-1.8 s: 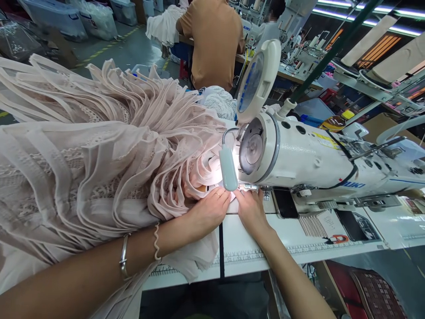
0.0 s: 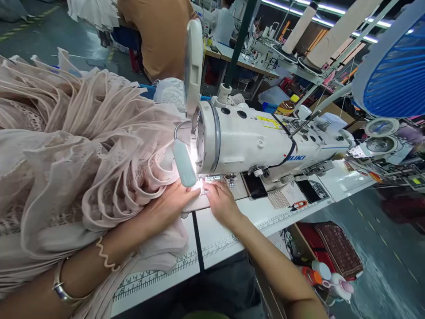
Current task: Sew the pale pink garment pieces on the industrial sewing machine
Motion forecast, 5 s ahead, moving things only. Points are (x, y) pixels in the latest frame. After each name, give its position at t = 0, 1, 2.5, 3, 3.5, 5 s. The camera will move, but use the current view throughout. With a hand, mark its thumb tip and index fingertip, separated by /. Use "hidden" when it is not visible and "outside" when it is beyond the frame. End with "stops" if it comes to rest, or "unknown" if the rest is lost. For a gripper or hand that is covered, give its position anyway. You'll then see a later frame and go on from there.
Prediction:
pale pink garment piece: (194, 193) (192, 198) (194, 198) (194, 198) (195, 197) (180, 173)
left hand: (197, 186)/(200, 189) (191, 196)/(196, 201) (189, 186)/(202, 181) (193, 182)/(198, 186) (186, 184)/(190, 190) (190, 183)/(192, 181)
right hand: (209, 191)/(201, 189) (205, 193)/(202, 197) (215, 195)/(199, 191) (215, 192)/(199, 185) (213, 186)/(204, 182) (213, 189)/(200, 182)

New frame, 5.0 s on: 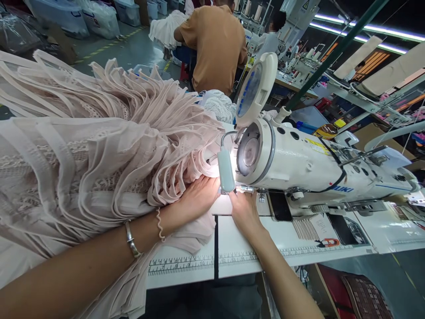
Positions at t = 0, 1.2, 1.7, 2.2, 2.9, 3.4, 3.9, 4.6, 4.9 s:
pale pink garment piece: (211, 175) (207, 160) hidden hidden hidden hidden hidden hidden hidden
pale pink garment piece: hidden (202, 210) (199, 203) (197, 200) (211, 200) (210, 194) (207, 189) (211, 195) (209, 193)
small white label: hidden hidden hidden hidden hidden hidden hidden (245, 208) (233, 205)
left hand: (219, 187)/(221, 185) (212, 167)/(218, 157) (184, 252)/(182, 252) (184, 226)/(191, 233) (211, 195)/(211, 203) (212, 205)/(211, 211) (210, 206)/(209, 209) (207, 194)/(204, 202) (197, 202)/(207, 196)
right hand: (237, 198)/(226, 188) (228, 193)/(225, 188) (217, 213)/(214, 206) (220, 210)/(215, 214) (229, 215)/(224, 215) (224, 207)/(215, 192) (258, 196)/(256, 190) (245, 208)/(239, 211) (240, 199)/(234, 195)

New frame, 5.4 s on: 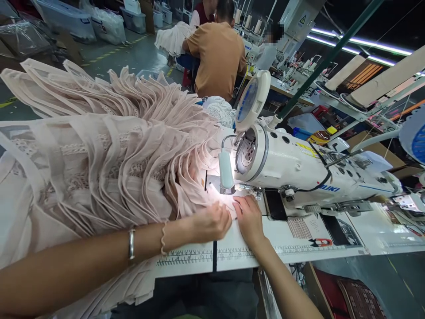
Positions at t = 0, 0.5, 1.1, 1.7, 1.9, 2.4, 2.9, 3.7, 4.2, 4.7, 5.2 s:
pale pink garment piece: (211, 198) (210, 192) (211, 196) (209, 192) (209, 192) (212, 194) (213, 192) (215, 191) (215, 190) (218, 195) (219, 199)
left hand: (223, 213)/(225, 211) (216, 207)/(221, 202) (216, 211)/(228, 204) (217, 207)/(225, 203) (217, 205)/(224, 203) (220, 205)/(226, 201) (220, 204)/(228, 201) (220, 200)/(227, 198) (216, 196)/(218, 200) (215, 188)/(220, 193) (217, 195)/(222, 196)
right hand: (237, 201)/(232, 200) (239, 198)/(234, 201) (232, 200)/(229, 201) (228, 207)/(225, 197) (229, 205)/(223, 194) (232, 197)/(224, 189) (237, 198)/(225, 191) (235, 196)/(224, 190) (238, 197)/(224, 190) (238, 199)/(223, 192) (234, 199)/(227, 195)

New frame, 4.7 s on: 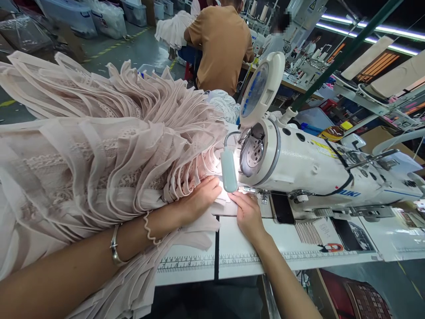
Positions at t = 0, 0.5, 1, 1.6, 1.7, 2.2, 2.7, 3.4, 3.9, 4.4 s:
pale pink garment piece: (220, 197) (222, 201) (218, 194) (220, 196) (220, 195) (221, 199) (222, 200) (221, 198) (214, 183) (212, 172)
left hand: (217, 190)/(222, 195) (220, 197)/(224, 198) (221, 202)/(219, 209) (219, 202)/(220, 205) (220, 200)/(219, 204) (221, 198)/(224, 201) (221, 193)/(229, 191) (217, 195)/(214, 204) (204, 196)/(212, 188) (209, 186)/(215, 187)
right hand: (242, 202)/(226, 193) (237, 202)/(230, 196) (231, 201)/(228, 207) (238, 207)/(225, 202) (238, 207)/(225, 205) (240, 205)/(225, 204) (240, 205)/(225, 199) (241, 202)/(226, 191) (243, 198)/(233, 187) (244, 199)/(231, 195)

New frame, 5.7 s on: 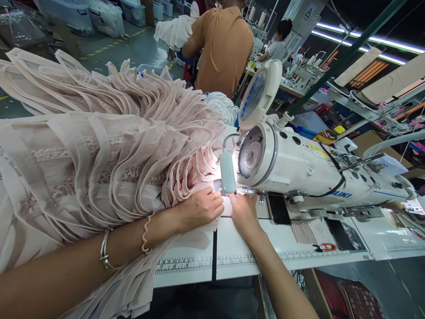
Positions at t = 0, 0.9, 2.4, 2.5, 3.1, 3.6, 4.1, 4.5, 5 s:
left hand: (218, 202)/(213, 212) (210, 203)/(213, 207) (212, 206)/(220, 202) (213, 207)/(220, 204) (211, 209)/(216, 212) (217, 208)/(229, 204) (216, 212)/(227, 204) (215, 206)/(221, 205) (220, 210)/(229, 203)
right hand: (238, 200)/(226, 193) (232, 196)/(226, 198) (239, 209)/(239, 213) (236, 206)/(237, 211) (243, 202)/(235, 202) (232, 202)/(231, 201) (231, 203)/(229, 203) (229, 208)/(224, 196) (237, 202)/(225, 191)

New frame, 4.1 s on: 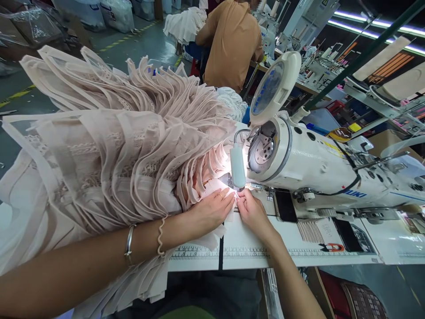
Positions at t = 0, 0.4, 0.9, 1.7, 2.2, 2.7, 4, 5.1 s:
pale pink garment piece: (218, 190) (221, 195) (221, 192) (223, 191) (225, 190) (228, 194) stops
left hand: (223, 206)/(235, 199) (223, 200)/(228, 199) (228, 204)/(236, 198) (227, 199)/(233, 196) (227, 196)/(230, 196) (223, 189)/(223, 196) (226, 194)/(225, 199) (226, 193)/(234, 190)
right hand: (239, 198)/(236, 198) (236, 202)/(232, 191) (244, 197)/(232, 186) (243, 196)/(233, 188) (244, 196)/(232, 186) (247, 197)/(232, 191) (240, 196)/(236, 199) (245, 203)/(230, 196)

